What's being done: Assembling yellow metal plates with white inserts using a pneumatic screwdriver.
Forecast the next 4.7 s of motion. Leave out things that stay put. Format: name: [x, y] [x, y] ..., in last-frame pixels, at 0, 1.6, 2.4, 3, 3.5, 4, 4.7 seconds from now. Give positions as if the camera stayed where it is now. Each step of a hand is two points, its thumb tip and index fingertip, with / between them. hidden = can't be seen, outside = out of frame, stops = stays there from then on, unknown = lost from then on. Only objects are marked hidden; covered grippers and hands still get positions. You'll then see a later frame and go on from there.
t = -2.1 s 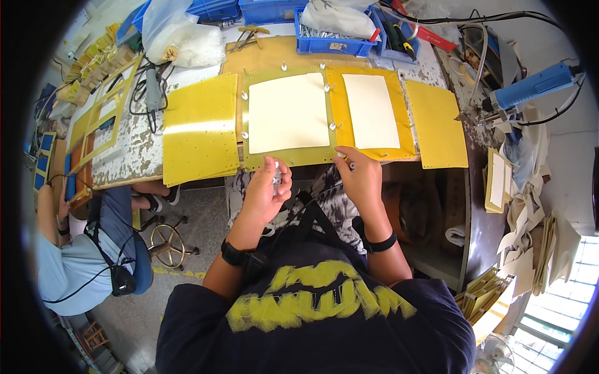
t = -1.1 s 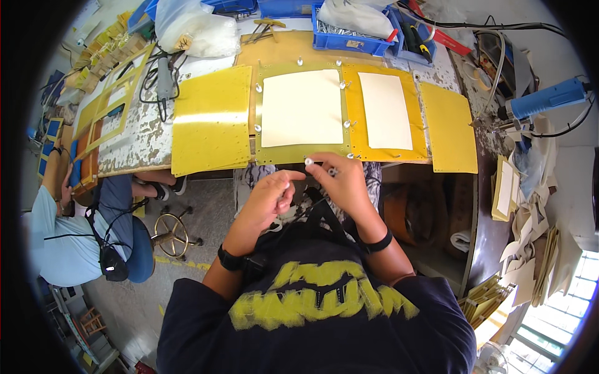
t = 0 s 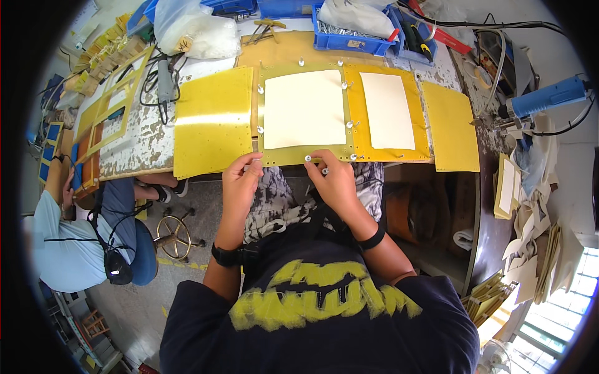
handful of small white spacers: hidden [307, 138] hidden hidden hidden [328, 116] hidden
handful of small white spacers: [324, 170] hidden hidden hidden [408, 176] [396, 179] [376, 185]
left hand: [258, 162]/[261, 155] [307, 109]/[321, 113] [365, 125]/[356, 122] [367, 123]/[357, 119] [359, 103]/[353, 107] [337, 97]/[347, 94] [362, 173]/[371, 170]
right hand: [310, 165]/[316, 157] [364, 150]/[356, 150] [362, 155]/[355, 154] [394, 161]/[385, 158] [420, 158]/[409, 150] [396, 148]/[397, 149] [362, 186]/[367, 171]

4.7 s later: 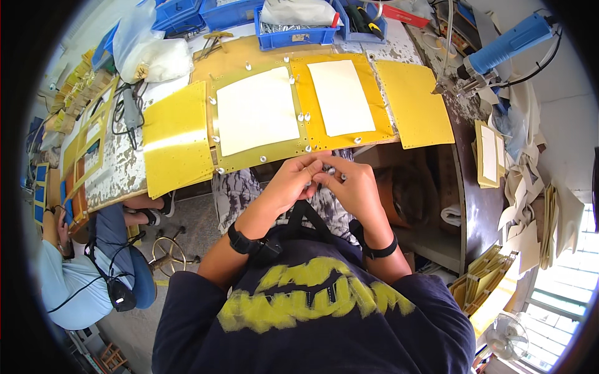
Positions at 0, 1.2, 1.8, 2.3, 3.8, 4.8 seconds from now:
handful of small white spacers: hidden [292, 189] hidden hidden [259, 53] [270, 57]
handful of small white spacers: [336, 173] [334, 158] [405, 150] [416, 146] hidden [399, 91]
left hand: [320, 163]/[331, 159] [293, 169]/[305, 173] [304, 175]/[308, 175] [287, 79]/[290, 81] [255, 39]/[264, 40] [296, 54]/[293, 55]
right hand: [321, 176]/[324, 161] [320, 153]/[325, 148] [413, 142]/[410, 131] [425, 135]/[417, 123] [388, 101]/[383, 103] [399, 80]/[390, 68]

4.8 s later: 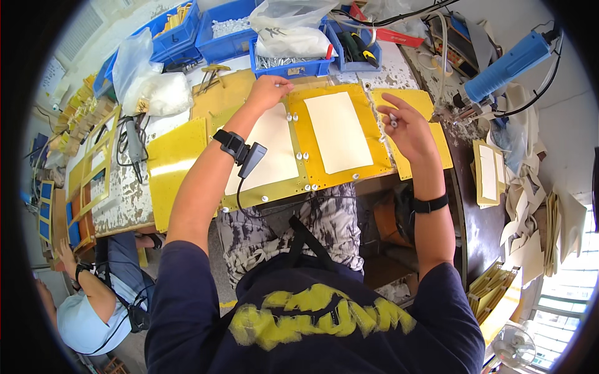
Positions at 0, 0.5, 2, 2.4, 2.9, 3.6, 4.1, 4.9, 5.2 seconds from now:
handful of small white spacers: [265, 92] [270, 95] [281, 102] hidden hidden hidden hidden [323, 109] [288, 167]
handful of small white spacers: [393, 122] [360, 89] hidden hidden hidden hidden hidden hidden hidden
left hand: [291, 88]/[288, 88] [275, 81]/[283, 82] [278, 91]/[284, 88] [305, 78]/[306, 81] [368, 78]/[365, 80] [369, 79]/[364, 79] [364, 79]/[358, 79] [320, 103]/[327, 102] [279, 159]/[290, 159]
right hand: [392, 111]/[383, 99] [352, 71]/[347, 71] [338, 70]/[337, 76] [392, 73]/[386, 63] [386, 110]/[390, 104] [366, 106]/[366, 100] [365, 109]/[365, 103] [409, 147]/[406, 138] [416, 152]/[412, 149]

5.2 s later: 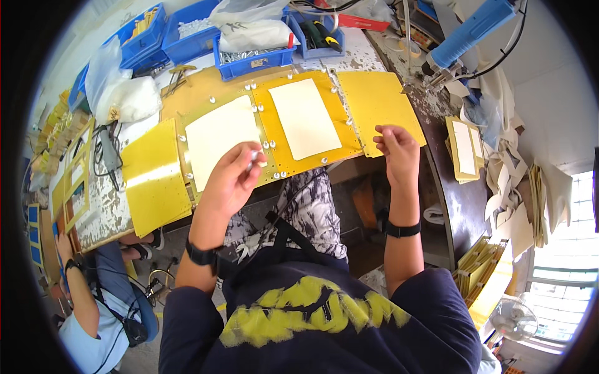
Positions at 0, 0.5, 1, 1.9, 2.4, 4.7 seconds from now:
handful of small white spacers: [254, 157] [276, 199] [277, 206] [274, 197] hidden hidden
left hand: [244, 149]/[256, 148] [271, 197]/[280, 194] [272, 201]/[282, 199] [264, 190]/[276, 192] [264, 184]/[273, 178] [195, 227]/[207, 218]
right hand: [386, 131]/[381, 129] [363, 146]/[365, 141] [359, 142]/[362, 136] [360, 148]/[364, 140] [287, 171]/[263, 170] [212, 266]/[197, 257]

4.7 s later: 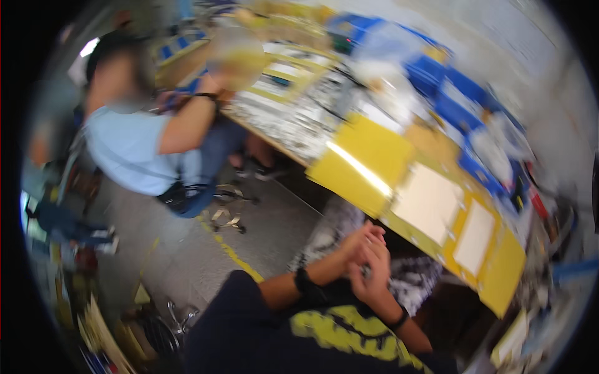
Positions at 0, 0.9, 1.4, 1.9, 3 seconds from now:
yellow perforated plate: [361, 165] [363, 164] [358, 169] [421, 176] [541, 241]
left hand: [363, 225]/[378, 231] [344, 191]/[345, 202] [329, 201]/[329, 209] [385, 245]/[388, 239] [362, 193]/[367, 191]
right hand: [356, 262]/[363, 248] [369, 249]/[364, 245] [370, 252]/[365, 250] [423, 249]/[431, 231] [508, 287]/[515, 282]

